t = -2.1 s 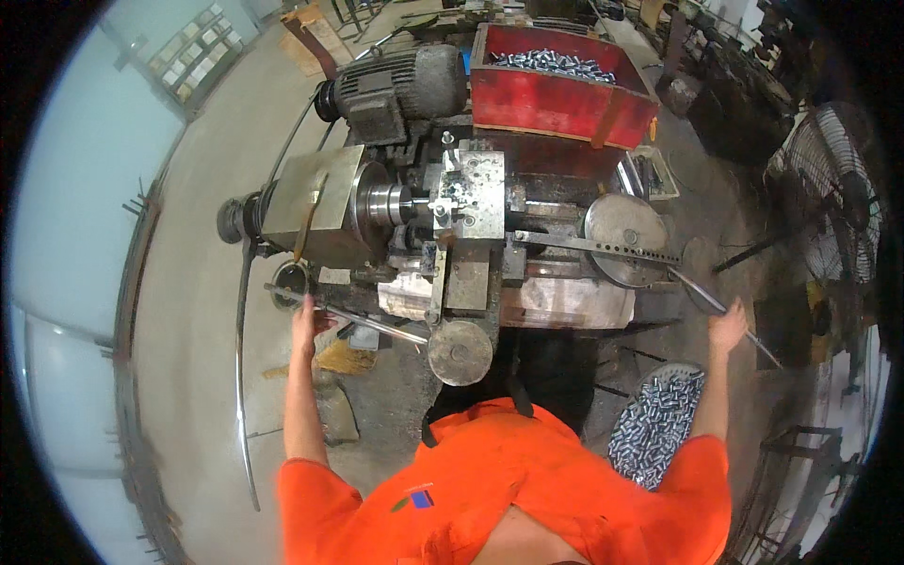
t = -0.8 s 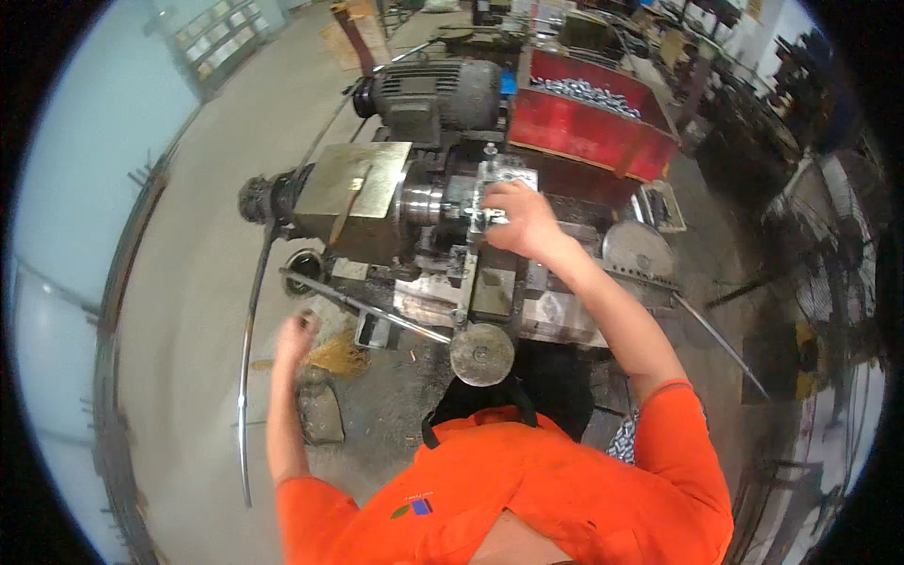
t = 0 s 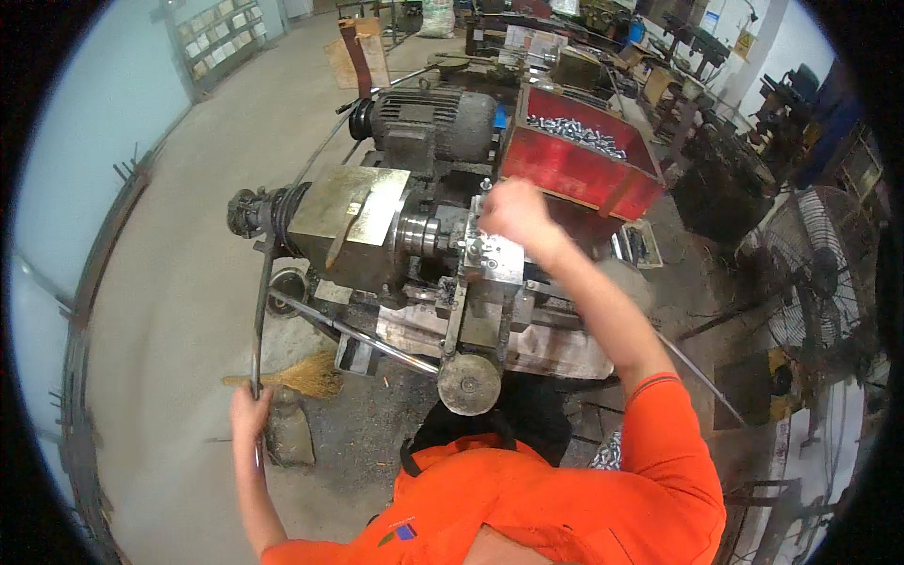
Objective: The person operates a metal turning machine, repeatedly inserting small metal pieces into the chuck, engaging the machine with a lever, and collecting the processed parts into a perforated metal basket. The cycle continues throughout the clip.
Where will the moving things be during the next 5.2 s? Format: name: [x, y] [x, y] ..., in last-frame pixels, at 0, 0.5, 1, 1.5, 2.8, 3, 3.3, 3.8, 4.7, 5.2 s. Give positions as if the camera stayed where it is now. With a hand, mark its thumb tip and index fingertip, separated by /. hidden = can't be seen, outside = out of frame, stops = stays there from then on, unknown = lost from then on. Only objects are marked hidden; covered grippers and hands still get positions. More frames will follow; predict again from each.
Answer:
long curved steel clamping lever: [256, 364] [261, 331] [253, 303] [258, 332] [267, 378] [267, 378] [267, 378] [267, 378] [218, 372] [217, 367]
small metal workpiece: hidden hidden [644, 446] hidden [518, 374] [506, 370] [495, 366] [458, 283] [443, 244] [455, 241]
left hand: [269, 390]/[258, 393] [267, 358]/[262, 358] [250, 348]/[246, 355] [260, 359]/[255, 363] [507, 367]/[494, 367] [502, 372]/[492, 374] [489, 366]/[482, 371] [344, 343]/[333, 321] [208, 399]/[205, 399] [235, 341]/[225, 333]
right hand: [495, 227]/[499, 217] [636, 343]/[639, 325] [634, 451]/[636, 444] [631, 426]/[637, 427] [522, 406]/[513, 382] [512, 407]/[503, 385] [511, 403]/[492, 382] [471, 309]/[464, 295] [456, 251]/[451, 246] [512, 277]/[503, 255]

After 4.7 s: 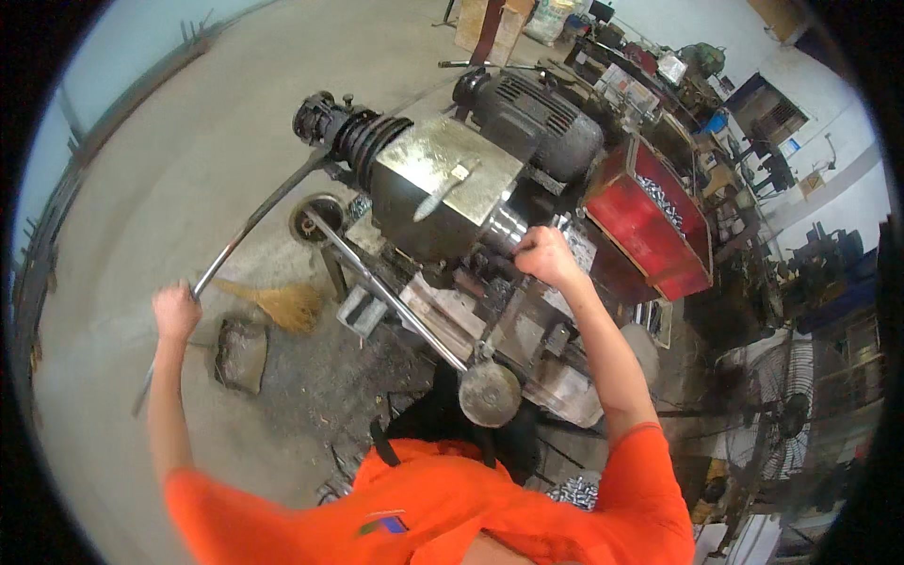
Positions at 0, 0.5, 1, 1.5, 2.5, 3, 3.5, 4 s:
steel carriage feed lever on large disc: [666, 459] [666, 459] [666, 456] [634, 464] [612, 471] [668, 454] stops
small metal workpiece: [518, 247] [537, 252] stops
left hand: [189, 296]/[185, 295] [246, 246]/[238, 233] [335, 300]/[333, 289] [346, 234]/[338, 244] [332, 232]/[323, 240] [324, 252]/[319, 260] [354, 312]/[340, 303] [328, 301]/[319, 288]
right hand: [523, 258]/[518, 251] [570, 308]/[569, 284] [641, 439]/[650, 424] [625, 480]/[633, 479] [582, 495]/[590, 492] [625, 453]/[655, 442] [567, 460]/[575, 450] [604, 343]/[612, 319]

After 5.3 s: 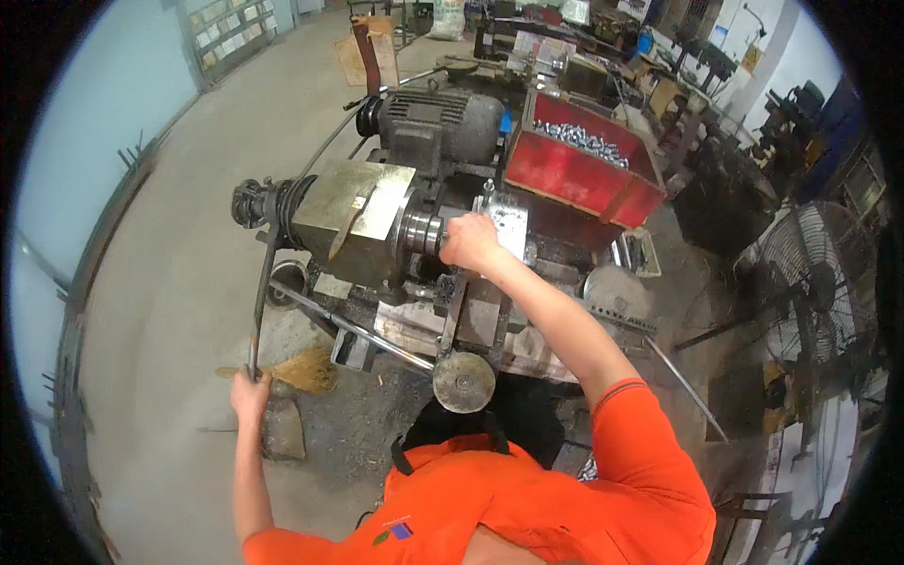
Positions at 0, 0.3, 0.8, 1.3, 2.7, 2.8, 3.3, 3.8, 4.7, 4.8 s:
long curved steel clamping lever: [254, 353] [252, 340] [296, 291] [296, 291] [296, 291] [296, 291] [254, 376] [215, 357] stops
small metal workpiece: hidden hidden hidden [613, 439] [487, 330] [472, 288] [441, 235] [451, 235] stops
left hand: [266, 374]/[256, 377] [264, 366]/[247, 361] [379, 316]/[378, 309] [389, 316]/[383, 315] [467, 343]/[469, 326] [411, 330]/[409, 308] [255, 407]/[245, 396] [202, 390]/[196, 386] [323, 353]/[324, 341] [320, 350]/[318, 337]
right hand: [456, 248]/[460, 239] [563, 175]/[564, 137] [643, 415]/[648, 407] [609, 447]/[615, 445] [506, 360]/[497, 347] [493, 321]/[486, 308] [449, 250]/[445, 245] [458, 254]/[451, 247] [653, 357]/[656, 337] [674, 374]/[682, 355]

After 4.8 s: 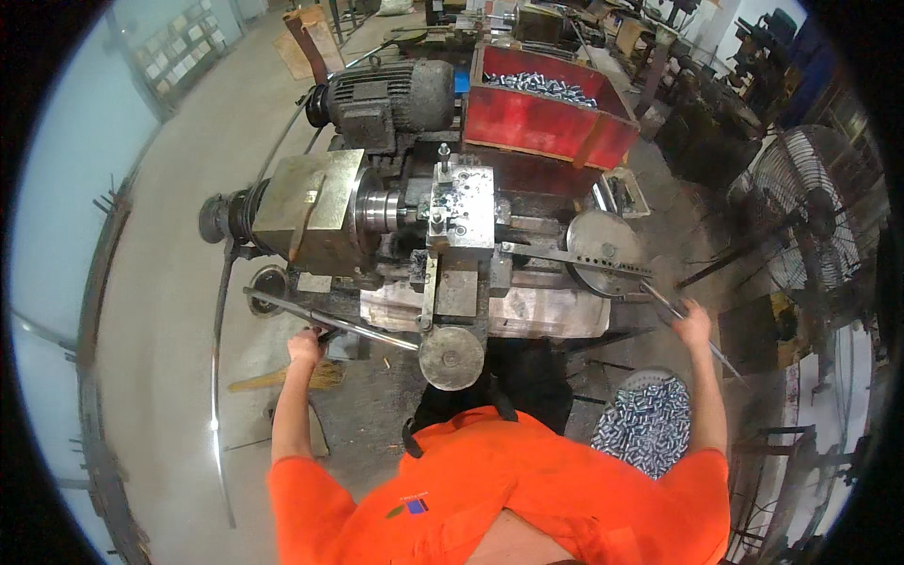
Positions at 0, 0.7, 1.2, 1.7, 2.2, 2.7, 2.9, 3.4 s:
steel carriage feed lever on large disc: [695, 328] [623, 389] [623, 382] [697, 330] stops
small metal workpiece: [420, 215] [420, 215] [420, 215] [420, 215] [420, 215] [420, 215] [420, 215] [399, 213]
left hand: [318, 347]/[313, 335] [290, 296]/[293, 297] [287, 297]/[289, 308] [286, 297]/[294, 308] [350, 344]/[336, 349] [339, 358]/[328, 354] [287, 351]/[278, 338] [208, 377]/[199, 385]
right hand: [678, 320]/[684, 299] [614, 427]/[611, 418] [608, 426]/[609, 420] [687, 338]/[707, 317] [597, 389]/[601, 374] [588, 291]/[587, 270] [478, 231]/[466, 208] [413, 235]/[412, 223]

